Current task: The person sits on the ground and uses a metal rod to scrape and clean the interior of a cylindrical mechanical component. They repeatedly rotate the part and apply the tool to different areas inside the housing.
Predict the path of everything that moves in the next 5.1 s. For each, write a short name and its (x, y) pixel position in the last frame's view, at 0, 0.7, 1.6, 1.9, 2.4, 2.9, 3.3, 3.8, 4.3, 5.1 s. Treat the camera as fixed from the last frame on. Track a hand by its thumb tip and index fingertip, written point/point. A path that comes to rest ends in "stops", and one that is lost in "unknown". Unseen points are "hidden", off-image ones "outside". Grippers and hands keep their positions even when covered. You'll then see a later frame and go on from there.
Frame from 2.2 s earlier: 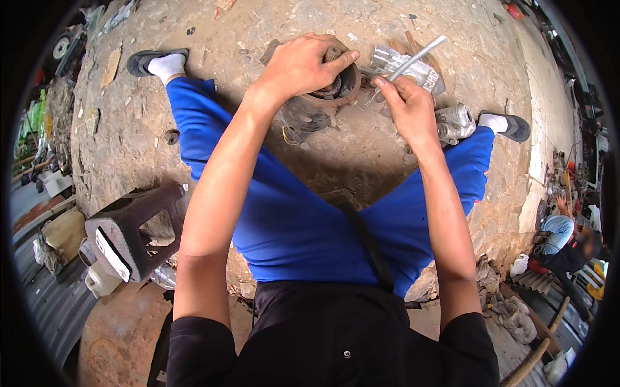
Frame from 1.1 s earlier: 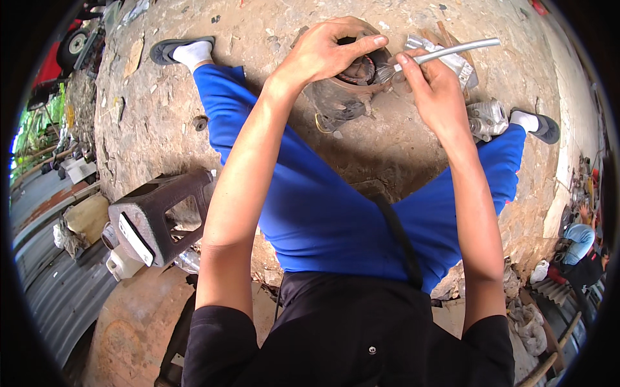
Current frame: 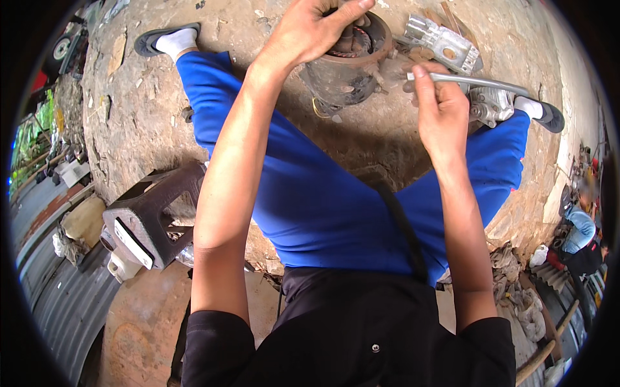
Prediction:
dark cylindrical motor housing: (347, 60) (353, 64) (353, 63) (353, 58) (356, 60) (359, 68) (360, 68) (357, 67) (356, 68) (345, 83)
metal rod with wire bristles: (460, 80) (456, 106) (445, 130) (434, 122) (459, 110) (455, 104) (447, 127) (408, 104) (402, 112) (407, 122)
left hand: (366, 6)/(366, 24) (375, 15)/(373, 27) (375, 21)/(366, 24) (379, 13)/(369, 26) (391, 15)/(374, 27) (397, 22)/(373, 25) (394, 15)/(368, 29) (380, 6)/(364, 25) (335, 21)/(338, 30) (274, 36)/(293, 48)
right hand: (413, 68)/(409, 66) (404, 86)/(402, 78) (402, 109)/(400, 101) (397, 103)/(395, 95) (406, 85)/(407, 77) (419, 82)/(412, 78) (423, 98)/(418, 86) (390, 82)/(383, 83) (384, 88)/(376, 92) (386, 92)/(394, 101)

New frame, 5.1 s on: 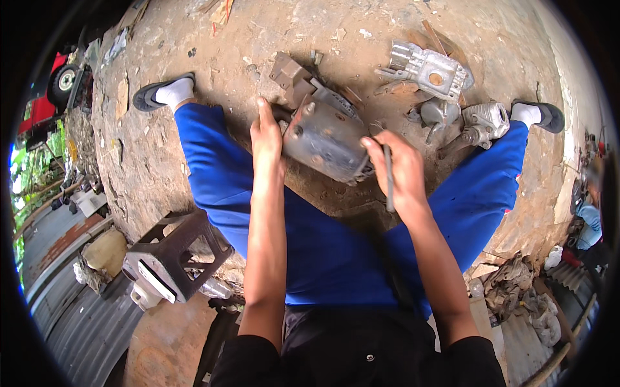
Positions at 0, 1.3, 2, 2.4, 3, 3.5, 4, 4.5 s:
dark cylindrical motor housing: (327, 141) (326, 125) (321, 122) (330, 118) (318, 120) (311, 118) (316, 113) (319, 119)
metal rod with wire bristles: (388, 172) (403, 125) (360, 154) (370, 140) (352, 145) (346, 136) (375, 143) (366, 136)
left hand: (256, 102)/(278, 107) (301, 69)/(300, 66) (297, 66)/(291, 61) (303, 60)/(297, 60) (287, 72)/(283, 69) (297, 94)/(273, 66) (277, 81)/(268, 82) (273, 81)/(263, 89)
right hand: (366, 146)/(376, 152) (377, 105)/(381, 92) (339, 155)/(352, 126) (349, 144)/(362, 117) (335, 152)/(345, 122) (332, 137)/(341, 114) (356, 127)/(366, 110) (346, 125)/(354, 111)

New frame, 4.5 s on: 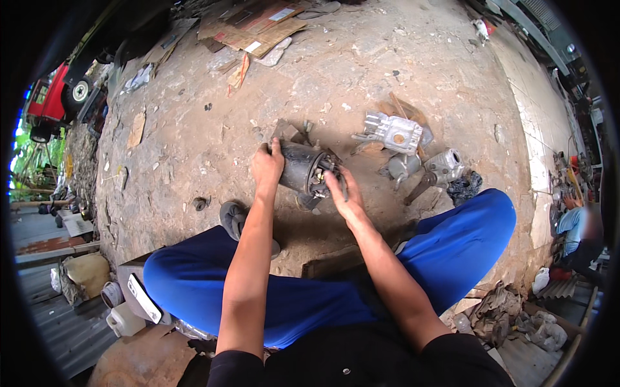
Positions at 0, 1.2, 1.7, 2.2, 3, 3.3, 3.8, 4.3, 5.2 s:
dark cylindrical motor housing: (308, 170) (340, 170) (327, 169) (320, 169) (312, 159) (302, 167) (305, 160) (315, 160) (312, 157)
metal rod with wire bristles: (343, 183) (364, 172) (341, 176) (336, 176) (333, 166) (317, 174) (323, 166) (372, 145) (364, 170)
left hand: (276, 137)/(266, 144) (302, 165)/(315, 171) (289, 168)/(309, 163) (287, 167)/(306, 161) (282, 139)/(280, 140) (287, 158)/(285, 151) (304, 200)/(302, 129) (308, 193)/(303, 135) (307, 190)/(297, 134)
right hand: (329, 173)/(334, 165) (339, 168)/(364, 142) (320, 171)/(343, 139) (313, 180)/(333, 143) (310, 173)/(323, 137) (298, 185)/(306, 146) (297, 184)/(311, 139) (357, 122)/(359, 109) (338, 156)/(327, 150)

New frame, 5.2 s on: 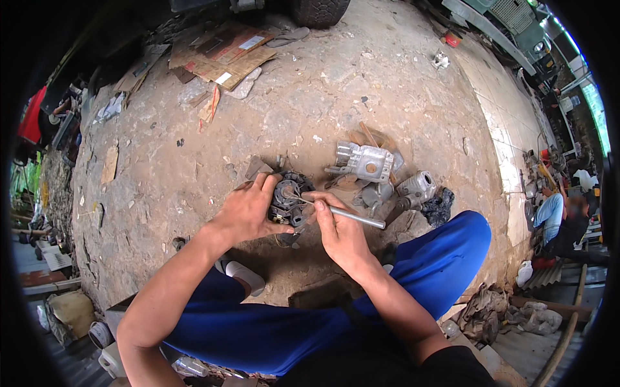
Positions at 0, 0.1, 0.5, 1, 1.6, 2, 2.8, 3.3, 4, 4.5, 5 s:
dark cylindrical motor housing: (291, 200) (294, 201) (303, 203) (302, 207) (298, 208) (300, 208) (299, 205) (296, 210) (294, 208) (298, 207) (295, 210)
metal rod with wire bristles: (344, 213) (345, 218) (363, 214) (356, 232) (369, 223) (367, 224) (378, 229) (322, 220) (324, 213) (324, 214) (320, 218)
left hand: (289, 233)/(275, 178) (291, 234)/(279, 179) (296, 237)/(290, 182) (295, 239)/(290, 185) (291, 240)/(287, 186) (291, 239)/(287, 183) (292, 237)/(290, 182) (291, 245)/(289, 184) (275, 207)/(278, 195) (280, 210)/(281, 182) (278, 214)/(277, 186)
right hand: (318, 202)/(307, 196) (321, 206)/(311, 199) (330, 213)/(328, 205) (335, 214)/(331, 209) (343, 213)/(335, 213) (337, 218)/(332, 218) (351, 215)/(345, 208) (303, 224)/(309, 197) (301, 221)/(312, 188) stops

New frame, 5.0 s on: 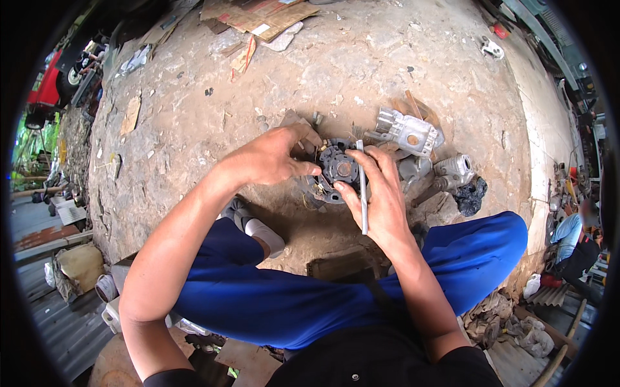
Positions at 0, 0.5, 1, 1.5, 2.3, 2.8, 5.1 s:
metal rod with wire bristles: (362, 184) (373, 184) (385, 236) (388, 230) (386, 216) (408, 189) (407, 214)
left hand: (316, 173)/(317, 142) (330, 203)/(342, 143) (327, 198)/(332, 147) (331, 190)/(335, 140) (336, 196)/(345, 146) (335, 199)/(346, 150) (327, 195)/(335, 144)
right hand: (339, 187)/(355, 153) (357, 180)/(364, 151) (386, 200)/(368, 197) (379, 198)/(362, 199) (370, 185)/(357, 192) (376, 170)/(372, 186) (399, 190)/(378, 200)

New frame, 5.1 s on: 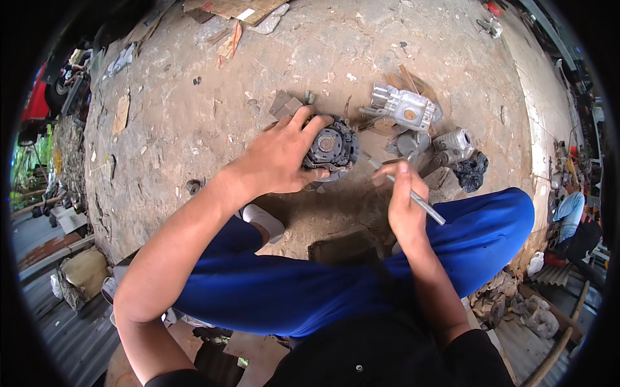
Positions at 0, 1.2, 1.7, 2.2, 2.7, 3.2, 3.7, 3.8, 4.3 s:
metal rod with wire bristles: (407, 191) (367, 170) (412, 191) (389, 198) (395, 195) (406, 186) (403, 186) (402, 182) (392, 208)
right hand: (397, 166)/(375, 178) (337, 176)/(358, 138) (398, 155)/(373, 162) (382, 163)/(365, 173) (382, 160)/(368, 175) (388, 154)/(371, 176) (379, 149)/(368, 176) (377, 152)/(368, 179) (378, 174)/(366, 195)

